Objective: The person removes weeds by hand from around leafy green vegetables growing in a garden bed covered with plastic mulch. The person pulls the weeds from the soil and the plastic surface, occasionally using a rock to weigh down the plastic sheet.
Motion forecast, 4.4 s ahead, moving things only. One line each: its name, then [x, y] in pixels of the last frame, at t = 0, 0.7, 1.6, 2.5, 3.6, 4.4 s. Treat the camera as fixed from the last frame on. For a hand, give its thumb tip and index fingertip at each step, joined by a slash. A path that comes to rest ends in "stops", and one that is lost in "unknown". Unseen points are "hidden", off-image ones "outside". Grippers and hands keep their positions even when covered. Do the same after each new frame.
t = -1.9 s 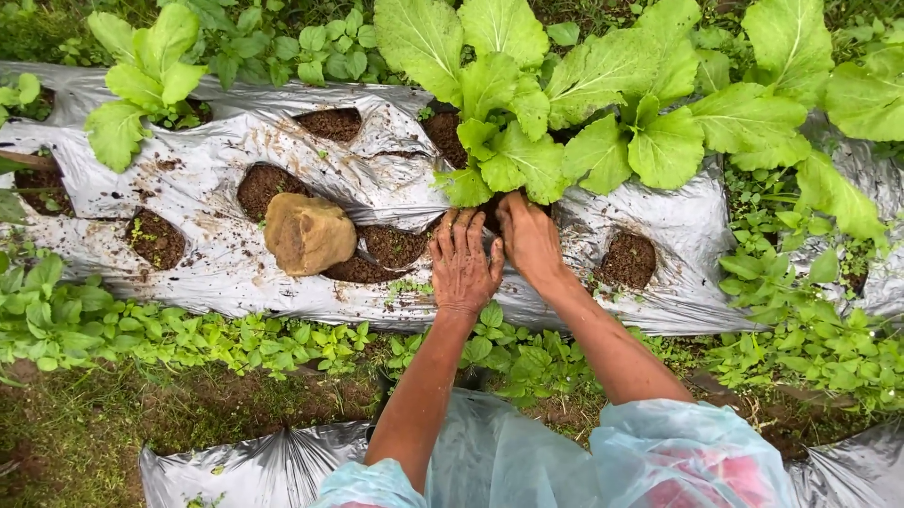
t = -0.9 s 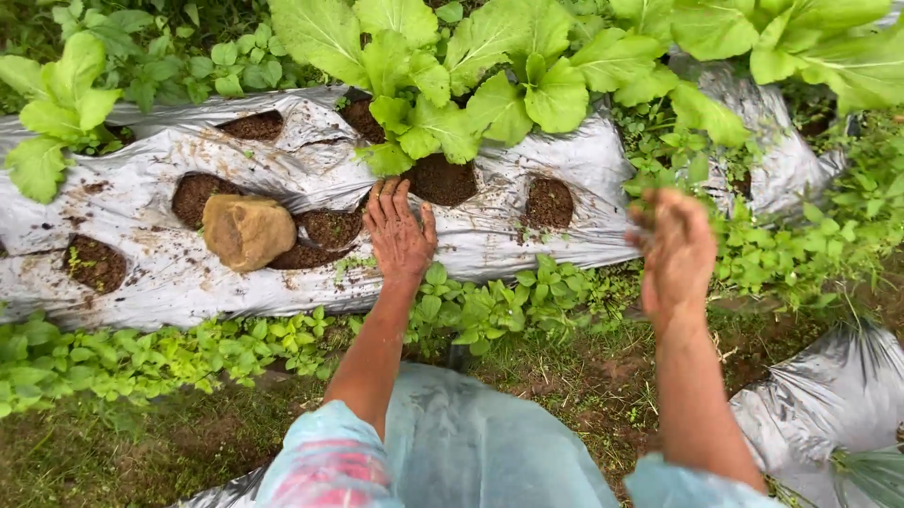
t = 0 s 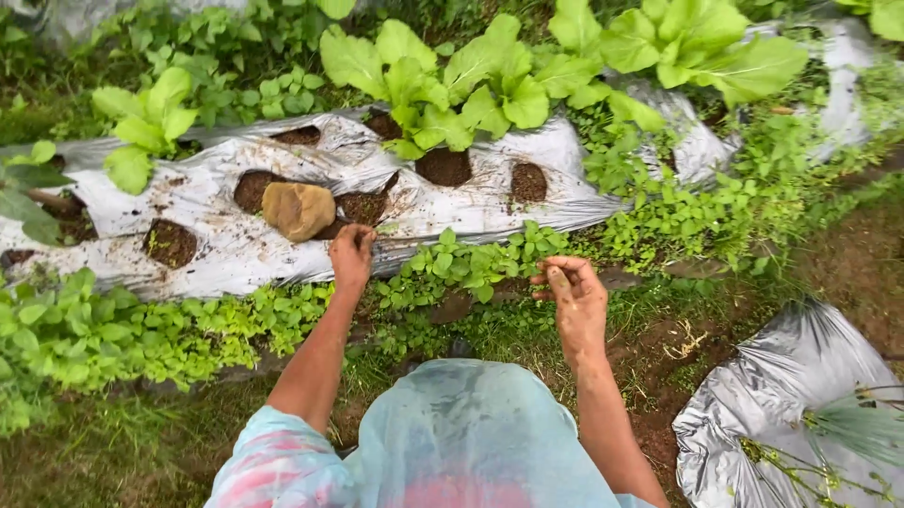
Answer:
left hand: [374, 235]/[374, 236] [329, 282]/[327, 282] [557, 266]/[551, 264] [501, 281]/[493, 286] [659, 189]/[654, 166] [672, 213]/[650, 163]
right hand: [553, 269]/[549, 259] [661, 354]/[662, 344] [794, 268]/[785, 262] [779, 270]/[774, 262] [685, 149]/[678, 133] [662, 157]/[657, 150]

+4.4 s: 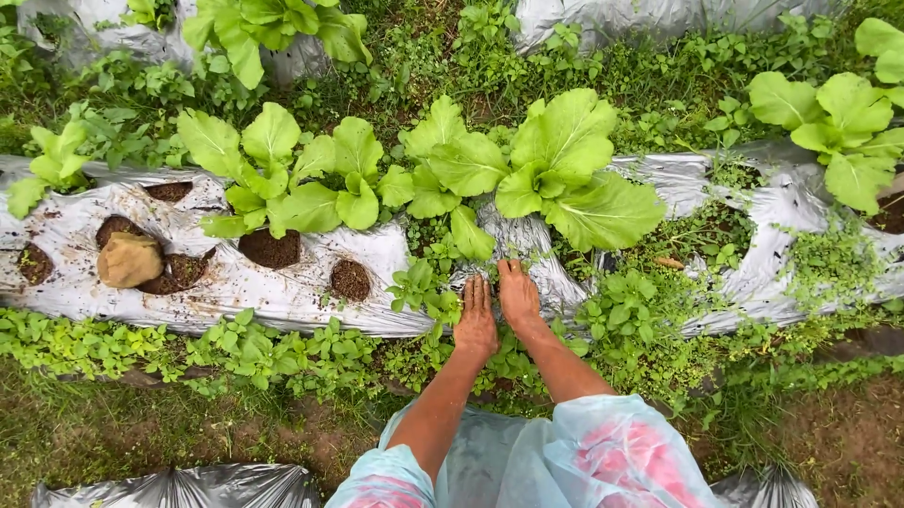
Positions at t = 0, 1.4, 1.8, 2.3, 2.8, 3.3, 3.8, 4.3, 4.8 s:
tiny weed sprigs: [506, 264] [514, 280] [514, 302] hidden hidden hidden hidden hidden hidden
left hand: [498, 343]/[486, 283] [487, 338]/[488, 283] [496, 329]/[485, 286] [428, 276]/[383, 245] [424, 254]/[390, 260] [431, 260]/[387, 246] stops
right hand: [509, 278]/[503, 271] [529, 299]/[528, 285] [510, 308]/[523, 298] [451, 271]/[457, 253] [463, 266]/[464, 264] [455, 249]/[463, 262] [437, 222]/[451, 239] [425, 253]/[436, 238] [425, 249]/[428, 230]

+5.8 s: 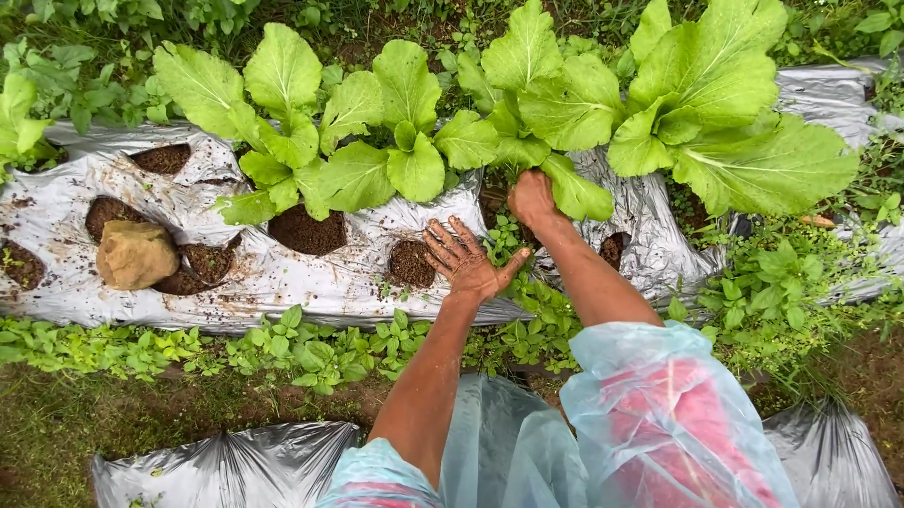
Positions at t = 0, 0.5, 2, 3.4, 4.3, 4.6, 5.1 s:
bunch of small-leaved weeds: [511, 181] [506, 204] [501, 122] hidden hidden hidden hidden
small leafy weed tuft: [503, 238] [503, 238] [503, 238] [503, 238] [509, 241] [538, 213] [522, 205]
left hand: [537, 236]/[457, 211] [530, 243]/[457, 217] [536, 259]/[452, 219] [540, 266]/[457, 219] stops
right hand: [515, 194]/[520, 195] [509, 209]/[519, 203] [499, 148]/[507, 136] [524, 253]/[515, 231] [515, 251]/[505, 238] [518, 242]/[514, 227] [516, 222]/[518, 203]

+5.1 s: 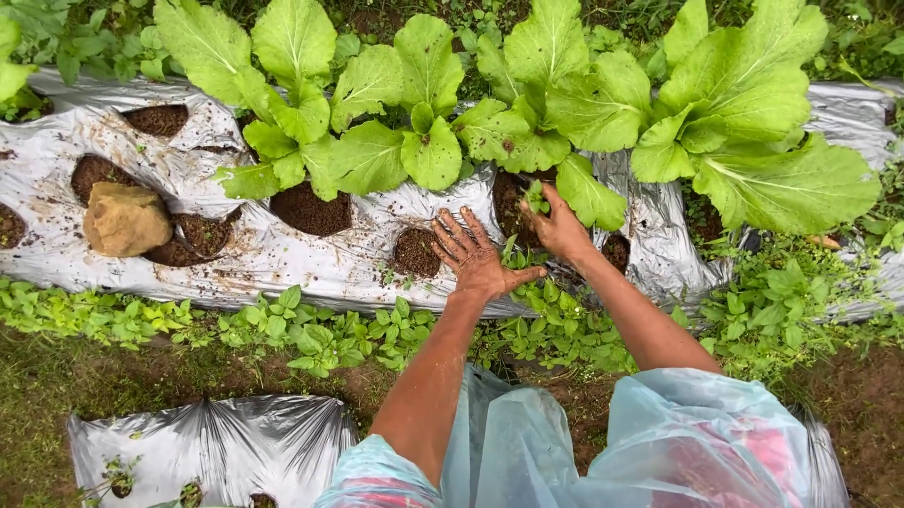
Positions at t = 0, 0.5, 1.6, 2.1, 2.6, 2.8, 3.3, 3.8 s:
small leafy weed tuft: [535, 198] hidden hidden [475, 126] hidden hidden hidden hidden
left hand: [553, 269]/[466, 205] [548, 270]/[463, 206] [545, 263]/[464, 205] [548, 266]/[463, 207] [547, 261]/[463, 203] [550, 262]/[464, 204] [544, 276]/[461, 207] [518, 329]/[495, 286]
right hand: [528, 215]/[531, 195] [462, 169]/[469, 153] [448, 155]/[445, 160] [484, 128]/[488, 136] unknown

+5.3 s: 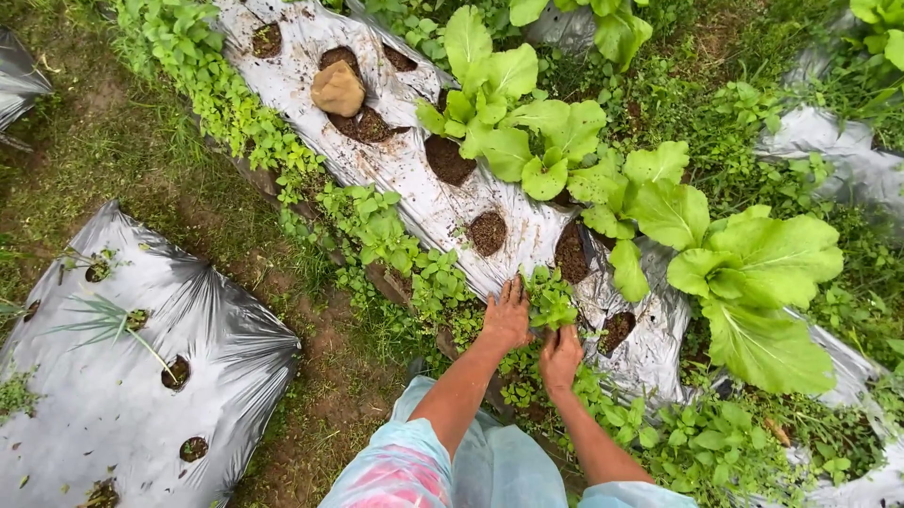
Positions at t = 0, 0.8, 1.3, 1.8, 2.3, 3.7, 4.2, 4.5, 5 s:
large leafy weed clump with root ball: [548, 298] [550, 298] [551, 292] [551, 292] [539, 276] [562, 280] [566, 266] [578, 293] [582, 302]
left hand: [536, 339]/[525, 297] [522, 322]/[522, 306] [523, 326]/[523, 308] [541, 334]/[524, 307] [527, 328]/[523, 313] [526, 335]/[525, 295] [532, 335]/[526, 295] [535, 331]/[528, 292] [568, 335]/[562, 300]
right hand: [555, 329]/[550, 335] [556, 333]/[552, 327] [609, 323]/[596, 324] [576, 331]/[580, 334] [544, 302]/[547, 286] [554, 303]/[565, 291] [593, 287]/[595, 295] [595, 317]/[588, 309] [594, 327]/[599, 308]

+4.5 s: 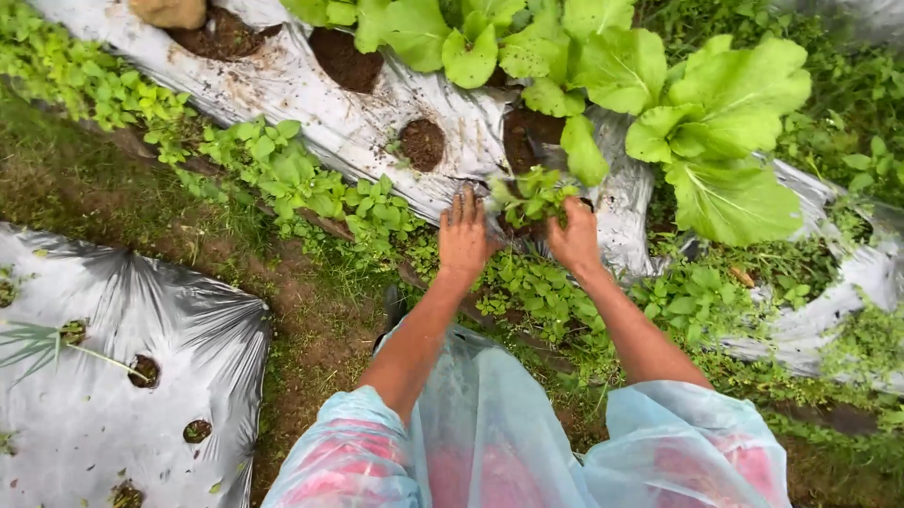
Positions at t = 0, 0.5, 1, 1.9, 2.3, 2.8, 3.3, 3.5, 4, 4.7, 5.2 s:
large leafy weed clump with root ball: [534, 198] [541, 205] [572, 171] [568, 167] [603, 159] hidden hidden hidden hidden hidden hidden
left hand: [497, 247]/[482, 207] [532, 244]/[519, 207] [545, 220]/[539, 192] [548, 203]/[521, 179] [511, 208]/[511, 200] [451, 245]/[430, 230] [464, 239]/[456, 240] [500, 242]/[489, 240] [617, 250]/[609, 242] [649, 168]/[678, 146] [636, 172]/[659, 141]
right hand: [557, 218]/[548, 211] [558, 227]/[560, 205] [567, 200]/[579, 180] [578, 187]/[586, 176] [601, 180]/[621, 165] outside [579, 268]/[572, 266] [590, 347]/[587, 341] [656, 267]/[661, 253] [664, 208]/[670, 196] [650, 169]/[673, 155]

